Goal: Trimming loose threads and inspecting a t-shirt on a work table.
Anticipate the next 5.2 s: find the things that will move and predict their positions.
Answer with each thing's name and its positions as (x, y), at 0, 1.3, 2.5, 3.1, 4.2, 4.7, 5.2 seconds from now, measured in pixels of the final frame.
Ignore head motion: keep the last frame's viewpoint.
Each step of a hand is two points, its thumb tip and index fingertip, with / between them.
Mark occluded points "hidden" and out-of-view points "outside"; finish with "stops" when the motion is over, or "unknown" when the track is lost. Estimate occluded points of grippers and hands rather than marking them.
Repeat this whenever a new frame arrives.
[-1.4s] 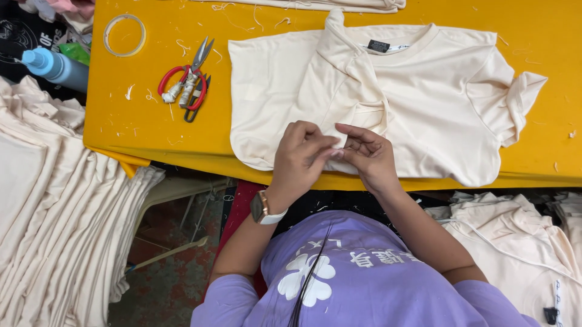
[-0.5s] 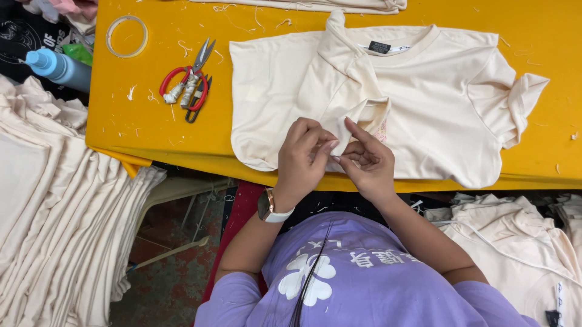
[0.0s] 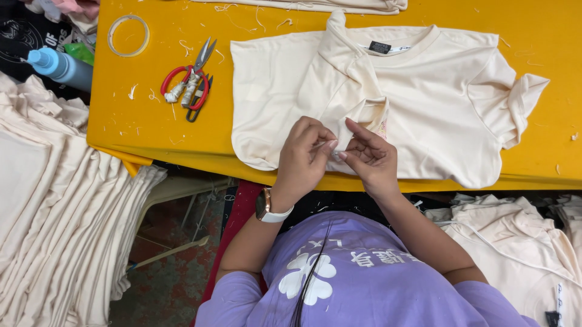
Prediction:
red-handled scissors: (192, 77) (191, 77) (300, 144) (194, 80) (158, 65) stops
black thread snips: (199, 99) (199, 99) (199, 99) hidden (190, 96) (304, 129) (316, 129)
left hand: (336, 140)/(332, 144) (182, 97)/(185, 95) (289, 154)/(296, 139) (226, 100)/(225, 100) (193, 103)/(185, 95) (321, 142)/(316, 123) (328, 138)/(325, 127)
right hand: (339, 156)/(350, 124) (345, 152)/(354, 116) (344, 147)/(349, 111) (343, 143)/(351, 104) (343, 135)/(343, 118) (347, 136)/(345, 119) (346, 142)/(346, 124)

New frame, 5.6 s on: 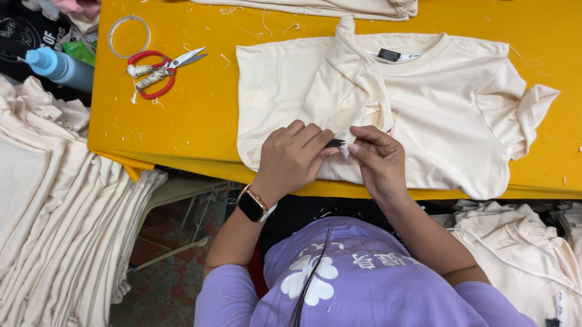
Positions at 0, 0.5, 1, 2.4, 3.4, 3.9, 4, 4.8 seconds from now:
black thread snips: (331, 144) (333, 145) (319, 141) (319, 147) (309, 138) (326, 145) (328, 146) (326, 141)
left hand: (337, 148)/(332, 135) (339, 147)/(334, 136) (332, 146)/(328, 136) (333, 150)/(335, 142) (322, 133)/(321, 129) (328, 150)/(324, 142) (330, 152)/(325, 141) (336, 149)/(332, 141)

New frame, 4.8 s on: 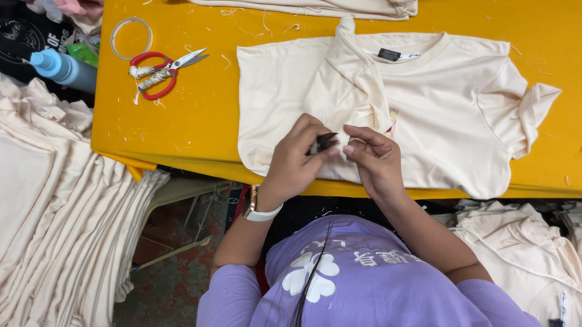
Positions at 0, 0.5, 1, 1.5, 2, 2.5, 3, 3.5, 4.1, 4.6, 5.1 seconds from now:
black thread snips: (325, 141) (326, 146) (323, 151) (324, 149) (320, 146) (312, 142) (323, 147) (214, 97) (207, 111) stops
left hand: (336, 148)/(332, 140) (321, 149)/(332, 141) (328, 156)/(320, 146) (329, 152)/(322, 143) (327, 148)/(318, 140) (325, 144)/(316, 134) (326, 152)/(322, 140) (218, 104)/(202, 87) (313, 156)/(306, 160) (298, 120)/(303, 89) (315, 128)/(309, 90)
right hand: (346, 151)/(348, 130) (346, 152)/(348, 132) (350, 149)/(351, 131) (349, 147)/(352, 128) (348, 148)/(351, 129) (344, 149)/(348, 128) (344, 151)/(346, 130) (375, 147)/(367, 144) (410, 137)/(408, 139) (462, 120)/(449, 101) (471, 117)/(442, 94)

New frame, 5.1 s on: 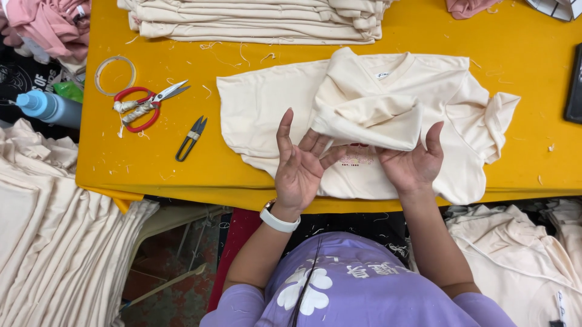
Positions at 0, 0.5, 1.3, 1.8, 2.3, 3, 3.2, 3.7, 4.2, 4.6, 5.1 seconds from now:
cream t-shirt: (371, 121) (374, 123) (375, 121) (381, 122) stops
red-handled scissors: (149, 104) (149, 104) (149, 104) (149, 104) (150, 80) (303, 137) (290, 132) (269, 123) (267, 143) (283, 146) (285, 126)
left hand: (293, 148)/(286, 113) (324, 155)/(313, 136) (348, 178)/(368, 166) (247, 128)/(267, 107) (151, 103)/(135, 89) (311, 140)/(298, 138) (318, 136)/(299, 132) (304, 127)/(283, 116) (249, 155)/(261, 134) (270, 160)/(278, 137) (310, 135)/(293, 128)
right hand: (441, 126)/(412, 107) (454, 139)/(440, 158) (410, 123)/(390, 102) (426, 113)/(439, 94) (344, 117)/(357, 86) (329, 137)/(339, 109) (325, 140)/(335, 113) (329, 138)/(335, 111) (335, 134)/(340, 108) (335, 135)/(344, 110) (330, 137)/(342, 107)

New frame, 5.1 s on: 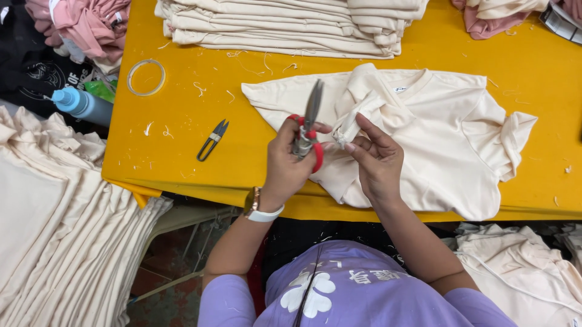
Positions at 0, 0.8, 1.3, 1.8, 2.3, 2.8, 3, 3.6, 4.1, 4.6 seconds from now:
red-handled scissors: (306, 134) (302, 163) (319, 168) (330, 167) stops
left hand: (330, 143)/(314, 135) (287, 182)/(295, 156) (307, 189)/(312, 165) (324, 190)/(327, 165) (329, 189)/(332, 164) (324, 190)/(328, 164) (324, 189)/(328, 162) (324, 189)/(326, 164) (320, 191)/(323, 169) (326, 188)/(331, 165)
right hand: (346, 147)/(360, 119) (353, 150)/(371, 117) (355, 155)/(372, 125) (360, 148)/(382, 116) (358, 147)/(380, 115) (355, 150)/(377, 117) (356, 148)/(378, 114) (352, 149)/(374, 115) stops

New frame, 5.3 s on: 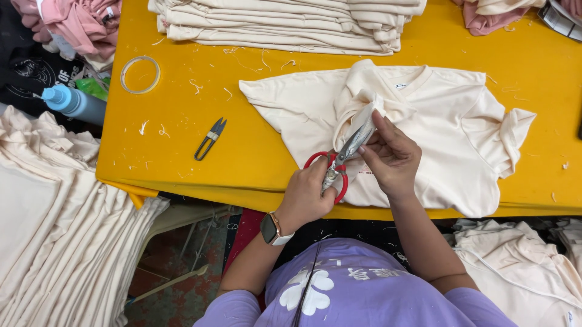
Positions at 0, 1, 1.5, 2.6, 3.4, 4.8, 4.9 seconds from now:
red-handled scissors: (336, 163) (342, 165) (342, 165) (348, 167) (351, 164) stops
left hand: (329, 187)/(331, 167) (333, 190)/(335, 173) (334, 190)/(335, 174) (337, 192)/(338, 178) (342, 190)/(343, 172) stops
right hand: (357, 148)/(377, 113) (365, 149)/(385, 118) (364, 149)/(383, 117) (371, 149)/(388, 122) (369, 149)/(389, 118) (375, 145)/(390, 116) (375, 146)/(394, 112)

